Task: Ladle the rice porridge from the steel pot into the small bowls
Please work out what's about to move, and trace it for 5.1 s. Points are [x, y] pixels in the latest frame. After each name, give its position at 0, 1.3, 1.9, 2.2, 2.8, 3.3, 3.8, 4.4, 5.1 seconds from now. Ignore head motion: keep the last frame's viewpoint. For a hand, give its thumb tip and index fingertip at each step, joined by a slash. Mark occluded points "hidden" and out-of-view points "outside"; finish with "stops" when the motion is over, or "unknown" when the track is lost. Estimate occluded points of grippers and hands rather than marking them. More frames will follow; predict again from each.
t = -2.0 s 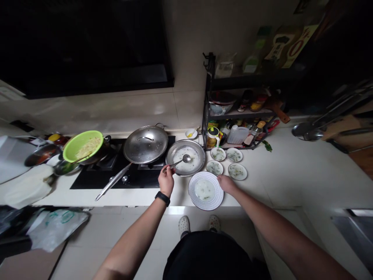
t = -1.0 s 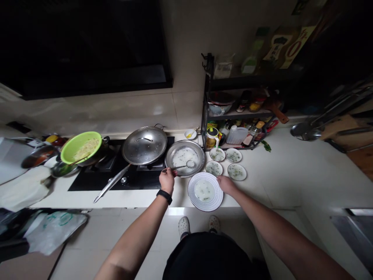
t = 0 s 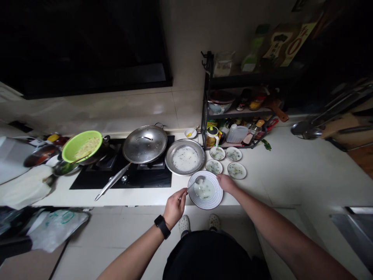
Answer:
steel ladle: [194, 185] [179, 160] [185, 164] [186, 166] [193, 177] [197, 186] [199, 180] [199, 184] [178, 158]
left hand: [186, 194]/[188, 190] [167, 162]/[169, 162] [175, 164]/[176, 164] [171, 166]/[172, 167] [177, 178]/[178, 178] [194, 203]/[201, 196] [199, 201]/[200, 196] [196, 206]/[204, 200] [168, 158]/[169, 158]
right hand: [217, 177]/[216, 180] [218, 177]/[217, 180] [218, 177]/[217, 180] [218, 177]/[217, 181] [217, 177]/[216, 180] [216, 175]/[212, 171] [185, 213]/[177, 202] [230, 190]/[228, 188] [230, 193]/[228, 191]

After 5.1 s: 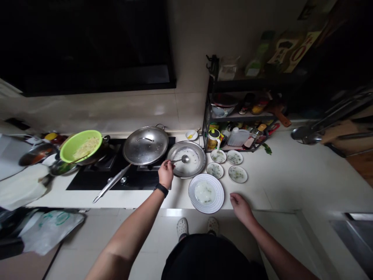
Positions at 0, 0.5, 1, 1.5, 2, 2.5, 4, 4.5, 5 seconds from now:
steel ladle: [180, 160] [179, 162] [182, 163] [196, 180] [205, 192] [209, 193] [198, 156] [197, 164] [206, 169]
left hand: [170, 160]/[171, 160] [170, 164]/[171, 163] [167, 165]/[168, 165] [178, 179]/[178, 180] [199, 213]/[207, 206] [203, 211]/[209, 197] [178, 172]/[178, 174] [178, 173]/[178, 176] [179, 174]/[180, 176]
right hand: [232, 197]/[229, 195] [233, 202]/[230, 200] [231, 201]/[228, 200] [233, 196]/[231, 195] [225, 201]/[221, 195] [206, 206]/[202, 207] [205, 161]/[202, 159] [210, 160]/[210, 161] [227, 168]/[227, 168]

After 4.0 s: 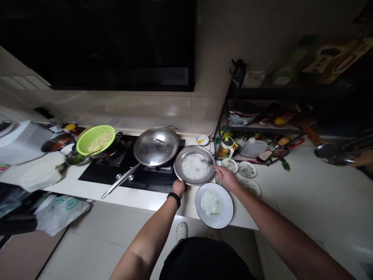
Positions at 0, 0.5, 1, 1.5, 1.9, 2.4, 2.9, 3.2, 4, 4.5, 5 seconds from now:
steel ladle: [209, 164] [207, 173] [218, 180] [229, 205] [228, 203] [210, 164] [202, 172] [203, 171] [229, 201] [228, 204] [211, 170]
right hand: [216, 171]/[212, 168] [222, 171]/[221, 171] [242, 183]/[241, 183] [253, 221]/[245, 213] [254, 236]/[240, 225] [218, 170]/[214, 166] [214, 168]/[214, 170] [218, 170]/[217, 171] [255, 208]/[250, 207] [252, 235]/[238, 224] [227, 185]/[220, 178]

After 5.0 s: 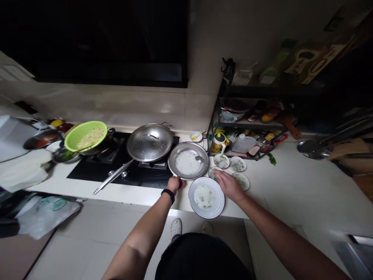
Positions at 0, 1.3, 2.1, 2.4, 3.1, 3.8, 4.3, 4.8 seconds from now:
steel ladle: [204, 163] [205, 167] [219, 193] [217, 194] [217, 191] [216, 187] [201, 164] [197, 166]
right hand: [218, 177]/[212, 171] [223, 170]/[223, 170] [239, 203]/[235, 199] [237, 217]/[228, 208] [242, 230]/[229, 218] [236, 207]/[229, 196] [209, 167]/[207, 164] [212, 166]/[212, 167]

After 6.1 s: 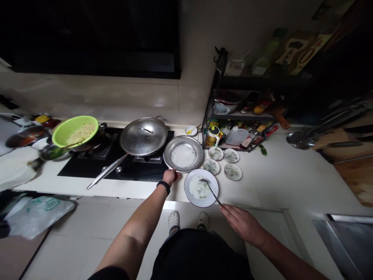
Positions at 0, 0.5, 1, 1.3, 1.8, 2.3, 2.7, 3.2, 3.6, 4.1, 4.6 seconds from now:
steel ladle: [211, 189] [200, 156] [198, 155] [193, 162] [197, 162] [212, 182] [211, 185] [202, 154] [190, 145] [180, 156] [190, 156]
right hand: [231, 217]/[219, 210] [210, 160]/[209, 158] [205, 154]/[205, 154] [206, 159]/[206, 160] [217, 163]/[216, 163] [232, 189]/[228, 186] [231, 210]/[219, 202] [213, 155]/[211, 153] [195, 145]/[194, 143] [191, 152]/[191, 153] [206, 155]/[206, 155]

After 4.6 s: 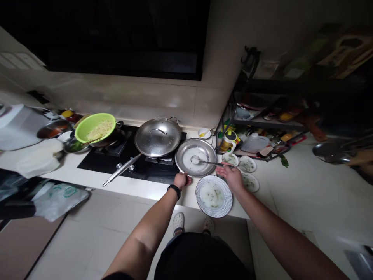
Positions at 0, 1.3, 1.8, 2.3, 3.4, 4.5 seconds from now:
steel ladle: [205, 162] [224, 192] [211, 158] [202, 170] [223, 190] [212, 156]
right hand: [223, 163]/[222, 163] [248, 226]/[236, 215] [218, 165]/[213, 161] [217, 168]/[217, 169] [249, 194]/[245, 193] [220, 158]/[217, 155]

